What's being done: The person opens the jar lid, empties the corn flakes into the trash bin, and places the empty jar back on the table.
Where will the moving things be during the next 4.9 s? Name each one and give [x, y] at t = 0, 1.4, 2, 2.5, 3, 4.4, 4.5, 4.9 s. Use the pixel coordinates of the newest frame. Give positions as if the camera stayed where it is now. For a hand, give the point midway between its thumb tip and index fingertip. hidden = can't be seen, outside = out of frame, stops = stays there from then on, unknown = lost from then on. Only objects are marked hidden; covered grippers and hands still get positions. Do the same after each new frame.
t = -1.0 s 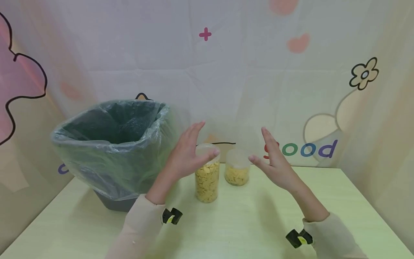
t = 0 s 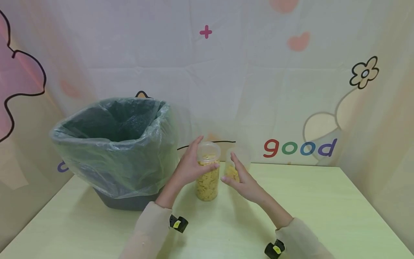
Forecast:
tall clear jar of corn flakes: [208, 175] [209, 176] [215, 177] [225, 179] [230, 182] [232, 186] stops
clear round plastic lid: [208, 150] [205, 151] [205, 153] [208, 158] [210, 161] [210, 164] stops
left hand: [212, 148] [210, 149] [210, 151] [212, 155] [214, 157] [217, 160] stops
right hand: [228, 162] [210, 169] [215, 172] [221, 175] [226, 178] [228, 182] stops

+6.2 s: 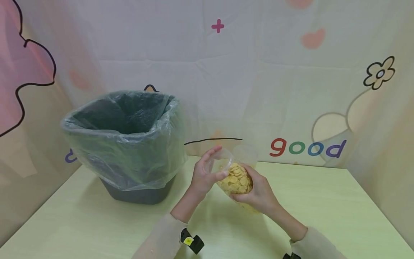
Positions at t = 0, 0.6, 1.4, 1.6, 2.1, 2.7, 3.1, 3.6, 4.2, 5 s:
tall clear jar of corn flakes: [237, 181] [238, 175] [241, 182] [241, 184] [242, 185] [241, 182] [241, 181] [242, 182] [244, 186] [243, 188]

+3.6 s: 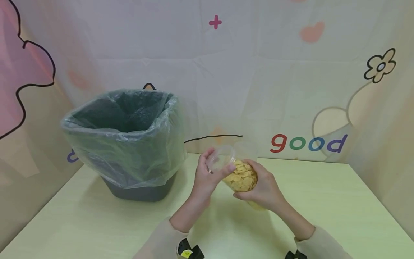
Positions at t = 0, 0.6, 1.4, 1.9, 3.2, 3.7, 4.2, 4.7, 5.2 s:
tall clear jar of corn flakes: [243, 178] [244, 182] [243, 184] [244, 184] [244, 183] [244, 187] [244, 187] [245, 184] [245, 183]

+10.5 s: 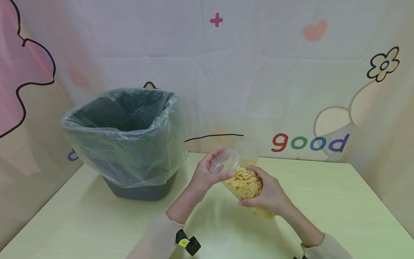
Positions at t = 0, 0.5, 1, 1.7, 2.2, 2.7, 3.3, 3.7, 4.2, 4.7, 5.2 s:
tall clear jar of corn flakes: [247, 185] [247, 185] [247, 185] [250, 186] [255, 186] [257, 186] [257, 184] [256, 183] [252, 184] stops
clear round plastic lid: [224, 162] [224, 162] [224, 161] [219, 160] [212, 162] [207, 166] [207, 173] [207, 174] [205, 178] [205, 183] [205, 187]
left hand: [230, 158] [229, 158] [228, 157] [224, 155] [219, 158] [214, 163] [214, 168] [212, 171] [210, 173] [211, 175] [210, 179]
right hand: [242, 181] [242, 181] [241, 181] [244, 182] [250, 181] [252, 180] [252, 179] [251, 178] [248, 178] stops

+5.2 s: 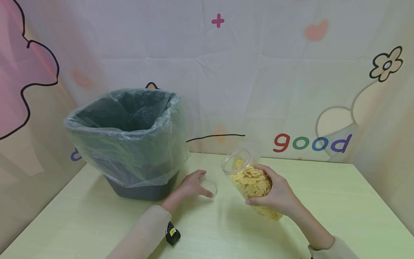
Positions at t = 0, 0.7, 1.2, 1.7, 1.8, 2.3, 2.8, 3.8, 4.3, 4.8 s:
tall clear jar of corn flakes: [253, 185] [252, 186] [253, 186] [255, 186] [254, 186] [256, 185] [259, 180] [253, 164] [247, 152] [238, 139]
left hand: [212, 179] [209, 181] [207, 182] [208, 181] [207, 181] [207, 177] [208, 178] [197, 164] [181, 155] [162, 140]
right hand: [248, 179] [247, 180] [248, 182] [250, 181] [250, 181] [251, 179] [254, 174] [248, 158] [243, 149] [236, 137]

